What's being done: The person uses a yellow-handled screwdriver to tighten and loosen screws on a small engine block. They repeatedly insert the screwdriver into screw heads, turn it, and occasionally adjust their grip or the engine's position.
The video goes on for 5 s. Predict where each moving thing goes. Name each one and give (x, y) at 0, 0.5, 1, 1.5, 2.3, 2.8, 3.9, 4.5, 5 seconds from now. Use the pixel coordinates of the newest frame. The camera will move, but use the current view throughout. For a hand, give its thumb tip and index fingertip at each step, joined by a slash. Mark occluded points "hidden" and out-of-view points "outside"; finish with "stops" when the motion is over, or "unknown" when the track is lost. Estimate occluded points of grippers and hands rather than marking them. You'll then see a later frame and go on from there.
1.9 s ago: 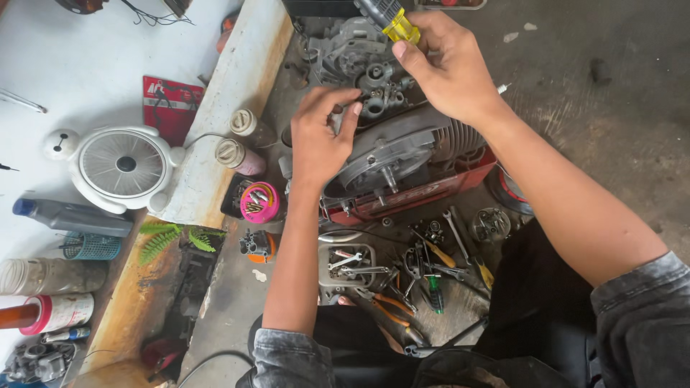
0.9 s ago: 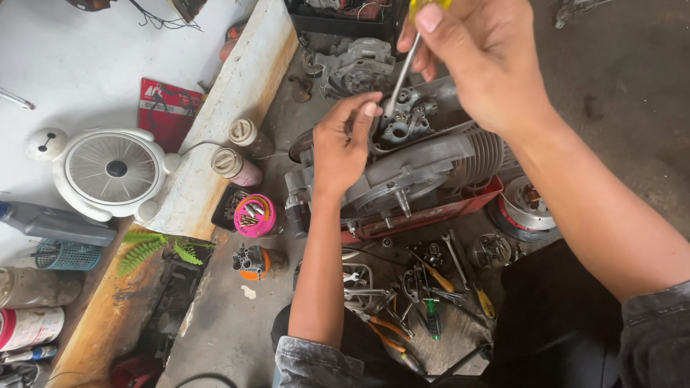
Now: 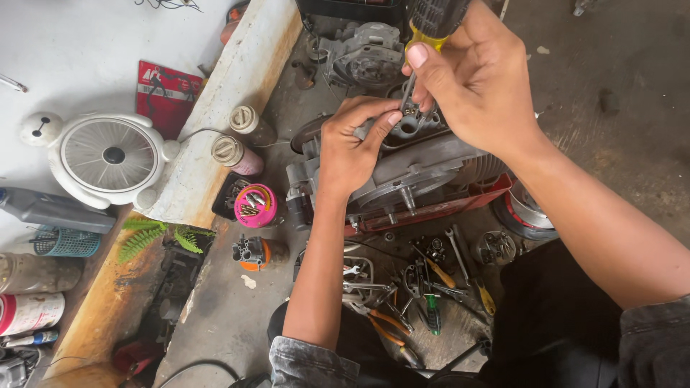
yellow and black handled screwdriver: (428, 30) (429, 31) (429, 34) (437, 26) (436, 28) (440, 21) (425, 19) stops
right hand: (413, 49)/(429, 50) (409, 58)/(454, 66) (408, 57)/(417, 47) (409, 18)/(414, 35) (395, 21)/(419, 52) (387, 9)/(409, 42) (405, 71)/(409, 43) (426, 57)/(384, 46) (429, 57)/(389, 83)

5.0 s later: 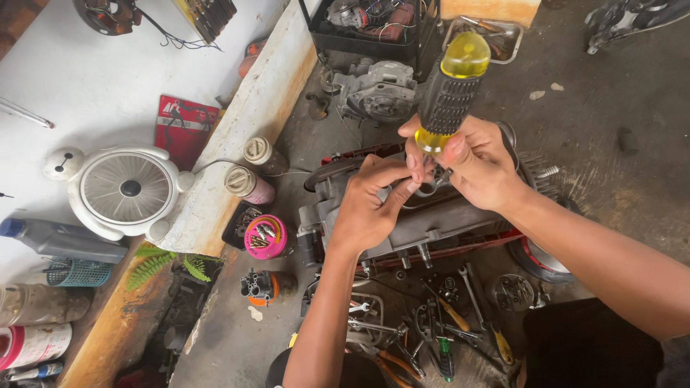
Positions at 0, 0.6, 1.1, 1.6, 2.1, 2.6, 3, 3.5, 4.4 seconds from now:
yellow and black handled screwdriver: (446, 106) (447, 109) (448, 100) (446, 99) (439, 99) (455, 99) (450, 104) (453, 92) (449, 97)
right hand: (455, 142)/(411, 158) (416, 158)/(416, 154) (422, 153)/(415, 165) (415, 155)/(415, 157) (416, 153)/(411, 154) (416, 158)/(415, 152) stops

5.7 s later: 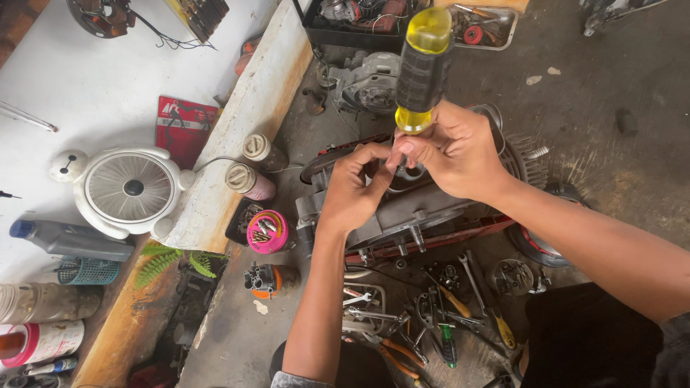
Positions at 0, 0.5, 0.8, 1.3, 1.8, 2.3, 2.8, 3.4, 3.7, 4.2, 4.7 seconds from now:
yellow and black handled screwdriver: (422, 82) (421, 70) (433, 79) (427, 78) (422, 78) (422, 71) (449, 65) (440, 61) (438, 63) (428, 80) (416, 74)
right hand: (397, 142)/(399, 138) (400, 135)/(390, 136) (398, 139)/(397, 134) (405, 133)/(399, 152) (397, 145)/(398, 135) (405, 129)/(399, 153) (421, 124)/(404, 150) (415, 126)/(402, 149) (412, 128)/(401, 150) (402, 146)/(407, 140) (405, 137)/(388, 147)

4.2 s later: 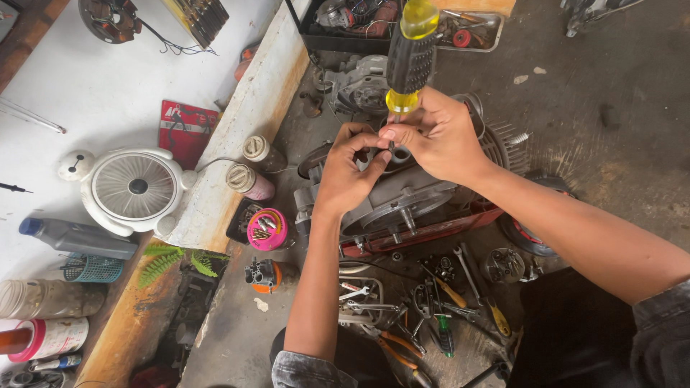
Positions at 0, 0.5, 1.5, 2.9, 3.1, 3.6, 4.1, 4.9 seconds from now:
yellow and black handled screwdriver: (409, 67) (397, 61) (412, 61) (407, 51) (398, 52) (416, 51) (408, 56) (402, 69)
right hand: (388, 128)/(393, 122) (390, 118)/(375, 128) (387, 125)/(396, 123) (397, 105)/(381, 118) (393, 114)/(376, 109) (398, 112)/(383, 107) (401, 113)/(369, 97) (390, 131)/(394, 117)

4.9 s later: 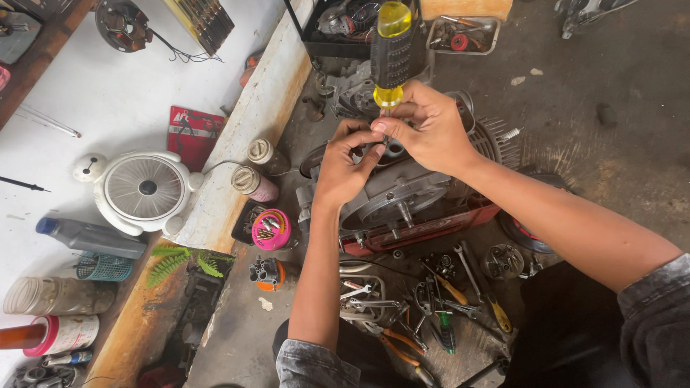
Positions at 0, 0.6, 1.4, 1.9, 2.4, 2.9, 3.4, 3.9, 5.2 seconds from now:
yellow and black handled screwdriver: (390, 65) (385, 58) (394, 58) (388, 52) (437, 57) (508, 187) (503, 194) (500, 187) (428, 53)
left hand: (383, 145)/(386, 138) (380, 148)/(386, 139) (382, 147)/(385, 137) (387, 147)/(381, 140) (389, 151)/(392, 147) (473, 262)/(476, 257) (449, 267)/(447, 270) (433, 271)/(435, 275) (377, 124)/(382, 115)
right hand: (381, 122)/(384, 109) (384, 111)/(368, 117) (382, 116)/(376, 117) (387, 109)/(364, 104) (421, 90)/(405, 92) (495, 225)/(491, 194) (485, 228)/(476, 221) (486, 213)/(482, 202) (405, 70)/(402, 58)

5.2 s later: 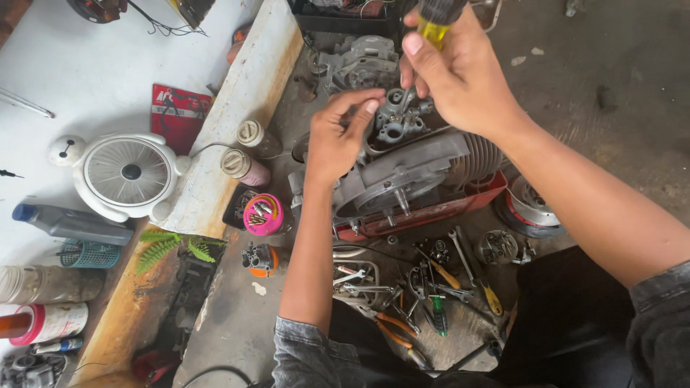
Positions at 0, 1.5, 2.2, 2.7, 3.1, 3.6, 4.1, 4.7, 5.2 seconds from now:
yellow and black handled screwdriver: (436, 24) (439, 30) (449, 22) (449, 24) (448, 23) (444, 32) (429, 39) stops
left hand: (375, 104)/(382, 94) (416, 109)/(417, 100) (418, 108)/(421, 106) (416, 110)/(419, 105) (417, 109)/(420, 105) (419, 109)/(421, 103) (410, 104)/(418, 89) (416, 105)/(419, 98) (413, 107)/(418, 101)
right hand: (410, 43)/(407, 29) (393, 55)/outside (417, 33)/(434, 8) (405, 22)/(423, 85) (410, 25)/(430, 46) (424, 55)/outside (429, 67)/(406, 43) (411, 73)/(420, 63) (416, 69)/(414, 72)

